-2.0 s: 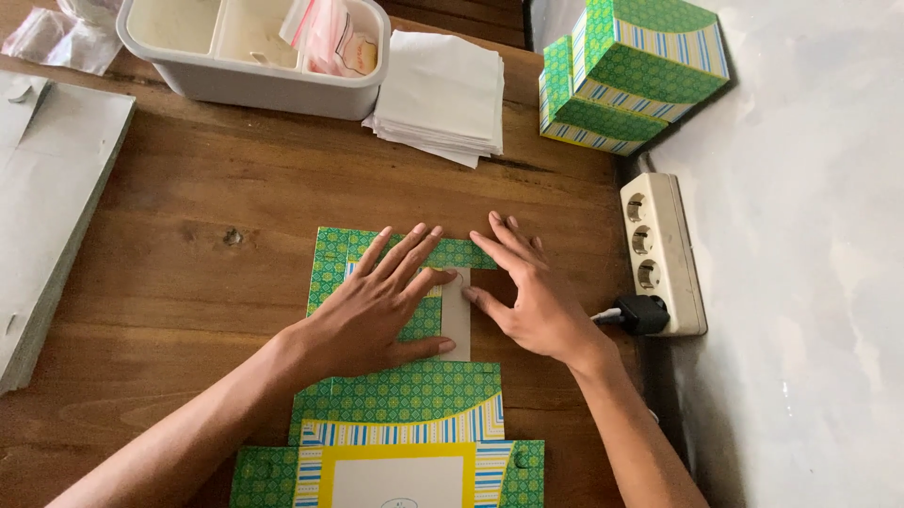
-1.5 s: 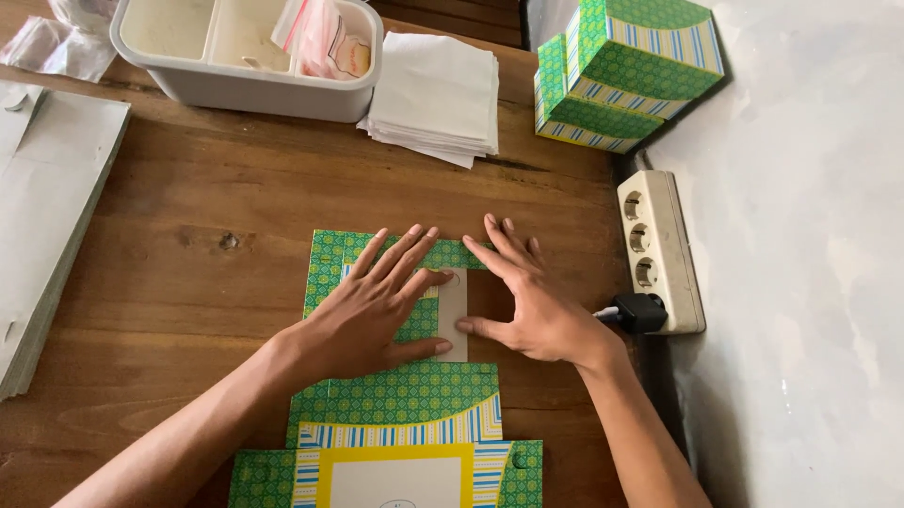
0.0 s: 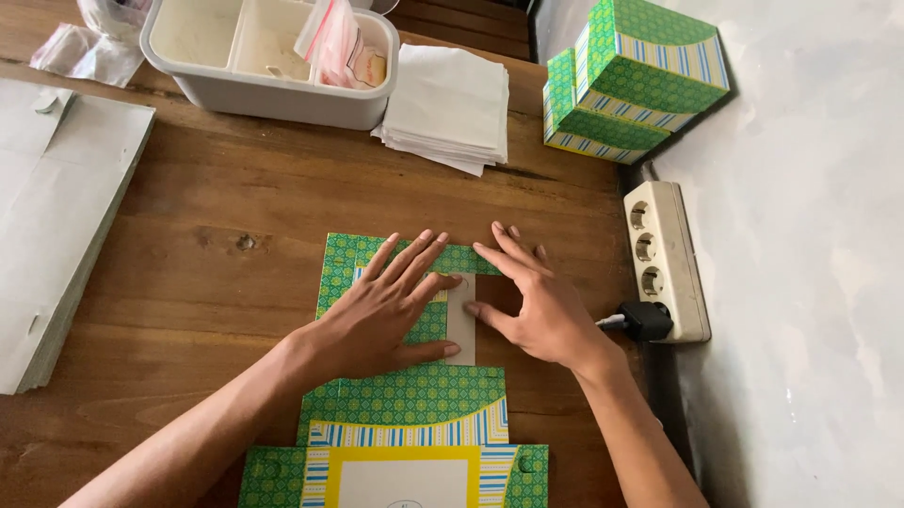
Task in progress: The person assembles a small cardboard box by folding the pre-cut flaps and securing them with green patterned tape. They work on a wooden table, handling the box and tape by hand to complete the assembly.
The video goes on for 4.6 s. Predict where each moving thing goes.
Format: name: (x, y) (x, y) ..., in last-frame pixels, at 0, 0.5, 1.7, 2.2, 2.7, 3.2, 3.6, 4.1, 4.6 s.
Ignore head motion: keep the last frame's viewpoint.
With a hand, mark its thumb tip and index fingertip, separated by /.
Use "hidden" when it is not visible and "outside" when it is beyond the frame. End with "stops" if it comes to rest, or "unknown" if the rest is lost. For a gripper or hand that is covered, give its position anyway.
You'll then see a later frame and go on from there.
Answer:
left hand: (462, 356)/(448, 288) (461, 356)/(449, 288) (392, 298)/(397, 225) (353, 317)/(338, 234) (390, 291)/(350, 237) (374, 268)/(362, 231) (365, 256)/(366, 258) (315, 272)/(330, 195) (316, 291)/(334, 217)
right hand: (465, 308)/(472, 244) (456, 358)/(473, 246) (464, 339)/(468, 250) (462, 364)/(440, 250) (443, 353)/(382, 301) (398, 351)/(381, 296) (396, 350)/(387, 288) (393, 355)/(389, 285) (389, 359)/(394, 281)

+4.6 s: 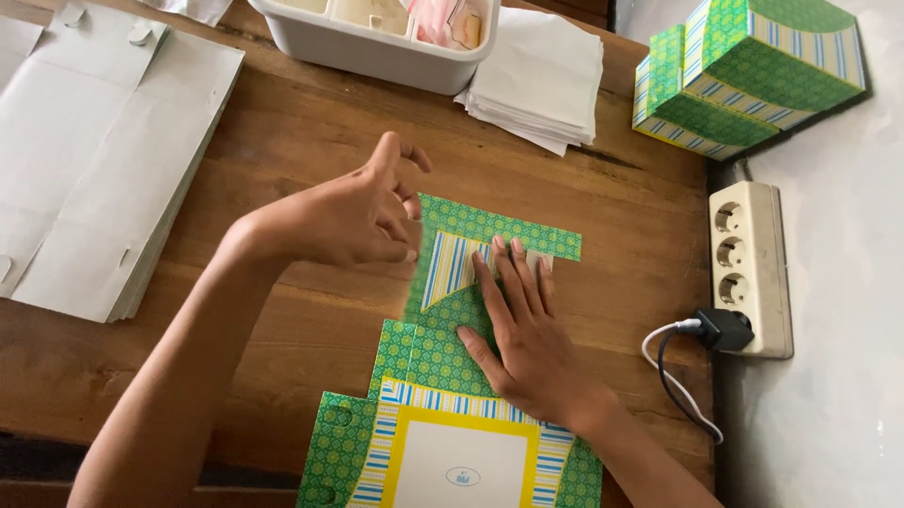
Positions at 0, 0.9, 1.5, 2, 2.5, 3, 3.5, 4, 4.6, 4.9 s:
left hand: (400, 255)/(423, 182) (437, 244)/(424, 198) (420, 310)/(438, 223) (423, 311)/(437, 226) (430, 259)/(433, 212) (428, 234)/(433, 208) (431, 261)/(435, 221) (421, 317)/(442, 216) (430, 236)/(430, 206) (427, 248)/(430, 211)
right hand: (461, 332)/(475, 254) (463, 329)/(451, 268) (461, 331)/(450, 270) (457, 344)/(428, 295) (456, 341)/(440, 296) stops

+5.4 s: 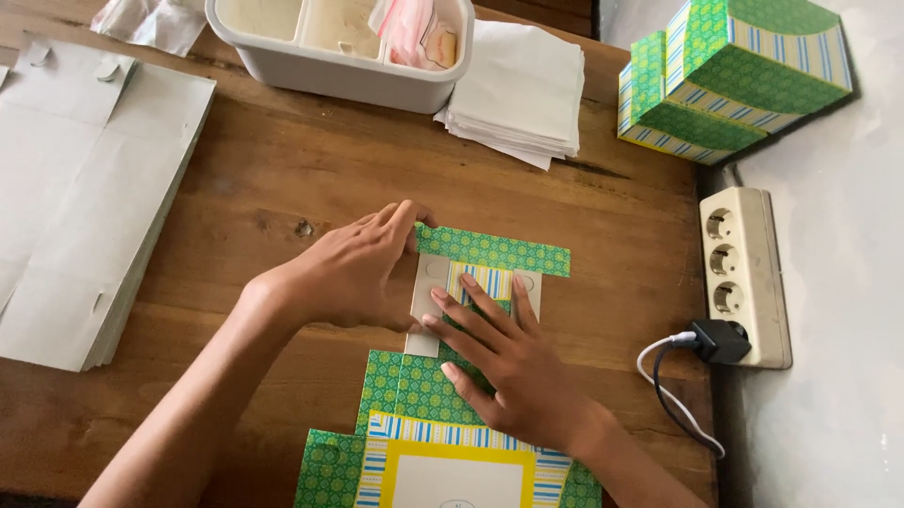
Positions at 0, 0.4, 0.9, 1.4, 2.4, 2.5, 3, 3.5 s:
left hand: (418, 334)/(427, 236) (422, 296)/(426, 216) (420, 262)/(423, 211) (411, 336)/(432, 216) (418, 272)/(426, 218) (417, 283)/(431, 218) (415, 333)/(436, 219) (407, 352)/(439, 223)

